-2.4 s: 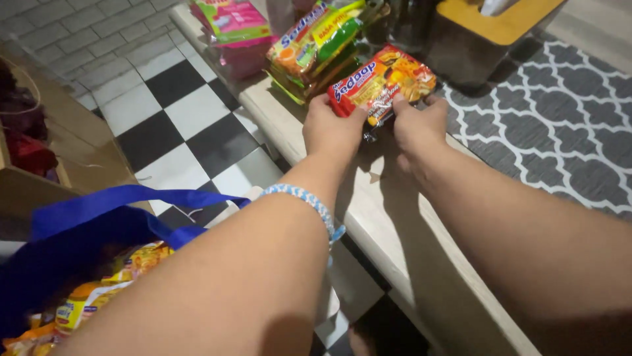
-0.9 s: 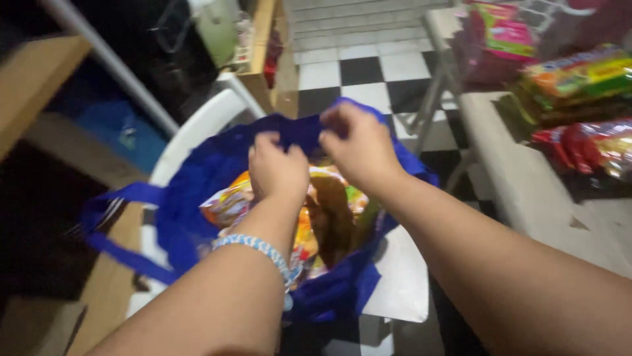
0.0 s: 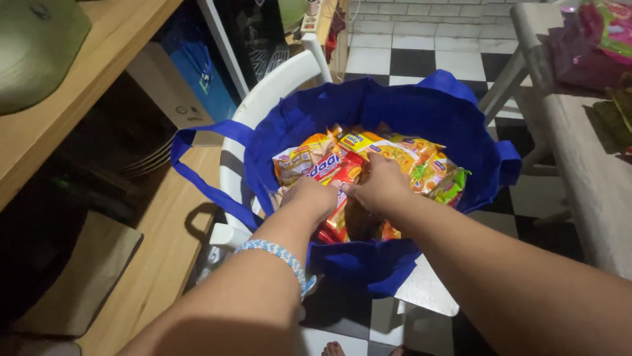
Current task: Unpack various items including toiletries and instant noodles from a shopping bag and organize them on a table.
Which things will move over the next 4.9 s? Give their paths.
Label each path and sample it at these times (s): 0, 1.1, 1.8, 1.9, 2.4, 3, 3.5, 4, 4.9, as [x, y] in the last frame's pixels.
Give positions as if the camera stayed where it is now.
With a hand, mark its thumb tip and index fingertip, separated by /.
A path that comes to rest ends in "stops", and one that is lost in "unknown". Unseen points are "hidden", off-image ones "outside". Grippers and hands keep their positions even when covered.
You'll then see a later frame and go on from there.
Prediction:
red Sedaap noodle packet: [336, 188] [353, 166] [371, 149] [386, 136] outside outside outside outside outside
left hand: [339, 185]/[314, 189] [315, 144]/[325, 153] [327, 128]/[335, 135] [342, 112]/[345, 122] [588, 46]/[543, 62] outside outside outside [396, 99]/[360, 87]
right hand: [343, 191]/[371, 153] [363, 144]/[374, 163] [382, 127]/[377, 142] [403, 120]/[396, 127] outside outside outside outside [456, 96]/[477, 52]

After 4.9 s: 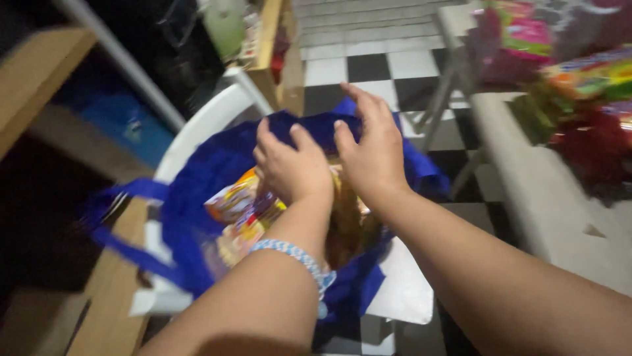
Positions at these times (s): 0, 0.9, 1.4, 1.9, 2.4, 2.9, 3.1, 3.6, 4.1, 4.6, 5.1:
yellow Sedaap Ayam Bawang noodle packet: [276, 203] [271, 210] [283, 192] [278, 187] [281, 181] [348, 98] [435, 91] [610, 218] outside outside outside
left hand: [297, 127]/[263, 120] [262, 224]/[244, 215] [251, 188]/[253, 190] [231, 184]/[246, 180] [233, 176]/[248, 174] [294, 94]/[306, 93] [386, 70]/[393, 62] [600, 188]/[568, 181] outside/[630, 208] outside/[630, 197] [569, 89]/[529, 81]
right hand: [341, 121]/[347, 81] [272, 216]/[296, 195] [296, 175]/[313, 168] [301, 158]/[293, 163] [304, 150]/[296, 154] [380, 97]/[381, 86] [470, 96]/[491, 79] outside outside outside [577, 138]/[624, 121]

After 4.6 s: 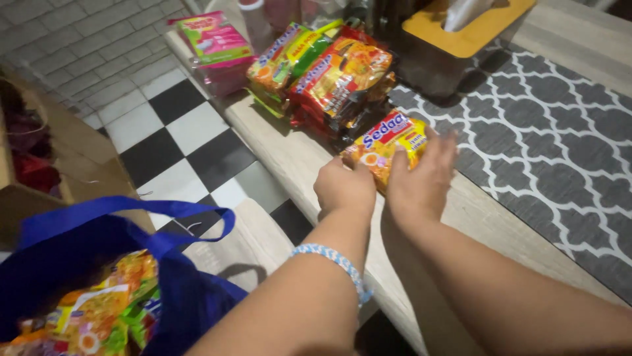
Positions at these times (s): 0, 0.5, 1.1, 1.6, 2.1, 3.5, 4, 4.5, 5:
yellow Sedaap Ayam Bawang noodle packet: [387, 145] [400, 143] [400, 143] [400, 143] [400, 143] [400, 143] [400, 143] [400, 143] hidden
yellow Sedaap Ayam Bawang noodle packet: [87, 318] [87, 318] [87, 318] [79, 321] [74, 346] outside outside [265, 153] [383, 139]
left hand: [364, 165]/[349, 159] [172, 152]/[150, 151] outside [57, 355]/outside outside outside outside [215, 148]/[219, 147] [364, 150]/[346, 141]
right hand: [393, 152]/[424, 127] [248, 164]/[264, 135] outside/[39, 294] [83, 328]/[114, 282] [42, 325]/[81, 334] outside/[17, 341] outside/[21, 249] [315, 145]/[316, 141] [420, 140]/[416, 140]

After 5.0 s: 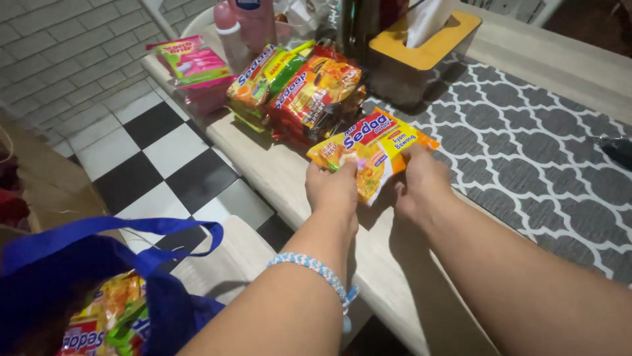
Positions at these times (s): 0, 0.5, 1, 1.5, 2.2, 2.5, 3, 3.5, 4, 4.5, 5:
yellow Sedaap Ayam Bawang noodle packet: [372, 150] [379, 134] [379, 132] [355, 168] stops
yellow Sedaap Ayam Bawang noodle packet: [94, 326] [94, 326] [94, 326] [94, 326] [93, 343] [107, 330] [95, 331] outside outside outside [48, 210]
left hand: [356, 162]/[337, 154] [371, 142]/[347, 140] [359, 146]/[324, 153] [140, 154]/[79, 164] [67, 354]/outside [107, 332]/[115, 338] outside outside outside outside outside
right hand: [407, 149]/[404, 150] [410, 135]/[405, 138] [404, 136]/[409, 144] [225, 130]/[244, 110] [89, 340]/[91, 296] outside/[129, 297] [77, 332]/[130, 314] outside outside outside [49, 247]/[63, 217]

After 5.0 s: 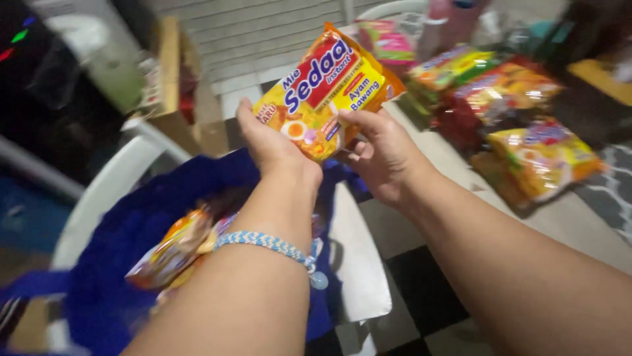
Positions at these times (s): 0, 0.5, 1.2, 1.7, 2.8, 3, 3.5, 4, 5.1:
yellow Sedaap Ayam Bawang noodle packet: [324, 94] [539, 105] [530, 132] [521, 121] stops
beige and red Sedaap Ayam Spesial noodle packet: hidden [255, 208] [255, 208] [255, 208] [223, 227] [233, 222] [247, 221] [236, 223] [218, 219]
left hand: [242, 98]/[282, 83] [512, 90]/[503, 85] [518, 118]/[477, 118] [479, 82]/[440, 73] [204, 248]/[201, 247] [220, 236]/[211, 228] [237, 235]/[233, 235] [237, 237]/[231, 251] [206, 220]/[215, 226]
right hand: [339, 112]/[338, 100] [570, 100]/[558, 94] [546, 135]/[578, 145] [537, 102]/[599, 78] [248, 240]/[253, 223] [255, 232]/[260, 225] [267, 239]/[263, 235] [253, 242]/[256, 242] [251, 222]/[257, 230]

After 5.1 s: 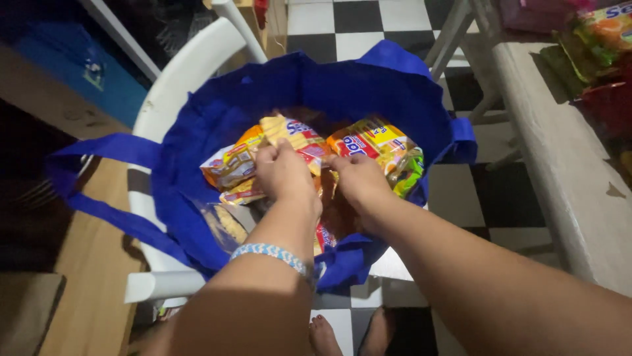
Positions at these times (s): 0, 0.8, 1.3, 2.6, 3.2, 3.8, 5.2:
beige and red Sedaap Ayam Spesial noodle packet: [294, 143] [296, 109] [307, 119] outside outside outside hidden
yellow Sedaap Ayam Bawang noodle packet: [373, 148] hidden hidden hidden hidden hidden [362, 141]
left hand: [283, 140]/[289, 149] [228, 116]/[250, 110] [261, 107]/[271, 113] outside outside outside [363, 168]/[348, 169]
right hand: [333, 157]/[333, 167] [361, 115]/[341, 124] [380, 128]/[357, 134] outside outside outside [374, 161]/[399, 151]

